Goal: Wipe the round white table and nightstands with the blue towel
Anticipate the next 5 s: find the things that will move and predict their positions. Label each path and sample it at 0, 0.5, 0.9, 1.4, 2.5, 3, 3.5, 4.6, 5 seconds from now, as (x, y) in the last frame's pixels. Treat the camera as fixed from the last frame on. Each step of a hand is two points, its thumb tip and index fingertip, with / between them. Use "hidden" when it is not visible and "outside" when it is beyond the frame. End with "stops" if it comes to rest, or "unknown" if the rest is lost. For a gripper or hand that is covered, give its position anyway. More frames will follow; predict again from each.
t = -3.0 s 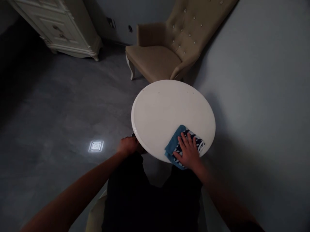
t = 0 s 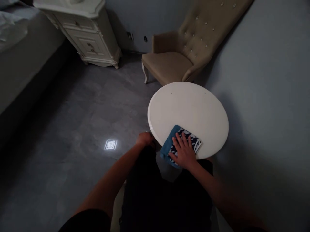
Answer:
blue patterned towel: (180, 146) (181, 103) (185, 87) (177, 125) (176, 89) (167, 130) (162, 118) (165, 147) (158, 124)
right hand: (169, 152)/(174, 135) (171, 102)/(177, 94) (176, 84)/(182, 78) (167, 126)/(171, 114) (166, 86)/(172, 80) (157, 134)/(160, 119) (152, 120)/(154, 108) (155, 156)/(152, 143) (148, 128)/(148, 117)

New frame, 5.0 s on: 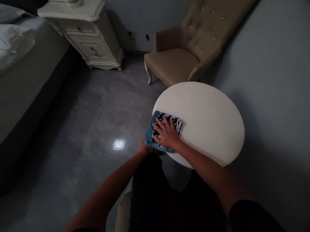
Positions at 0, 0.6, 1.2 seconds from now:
blue patterned towel: (164, 131) (198, 88) (242, 131)
right hand: (154, 137)/(153, 124) (189, 85)/(194, 80) (235, 124)/(243, 118)

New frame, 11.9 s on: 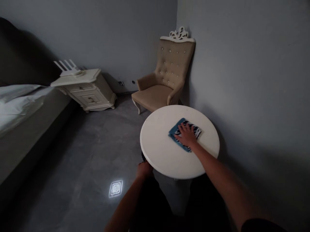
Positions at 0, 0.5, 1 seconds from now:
blue patterned towel: (185, 134) (195, 162) (192, 118)
right hand: (175, 134)/(179, 125) (184, 165)/(184, 153) (185, 115)/(186, 111)

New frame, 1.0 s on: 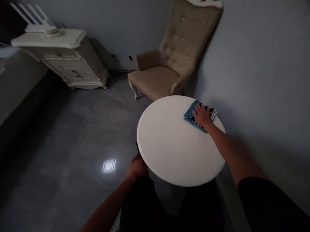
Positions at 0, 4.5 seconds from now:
blue patterned towel: (200, 116) (187, 174)
right hand: (194, 111)/(195, 106) (174, 166)/(177, 152)

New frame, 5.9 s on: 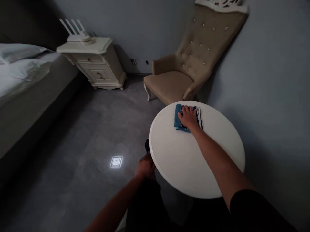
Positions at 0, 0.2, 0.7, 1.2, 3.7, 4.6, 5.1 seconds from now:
blue patterned towel: (188, 119) (188, 138) (185, 175) (179, 113) (172, 175) (230, 130) (231, 130)
right hand: (179, 113)/(183, 107) (177, 132)/(181, 124) (171, 169)/(175, 154) (171, 108)/(176, 103) (156, 174)/(159, 156) (220, 124)/(224, 117) (224, 123)/(229, 117)

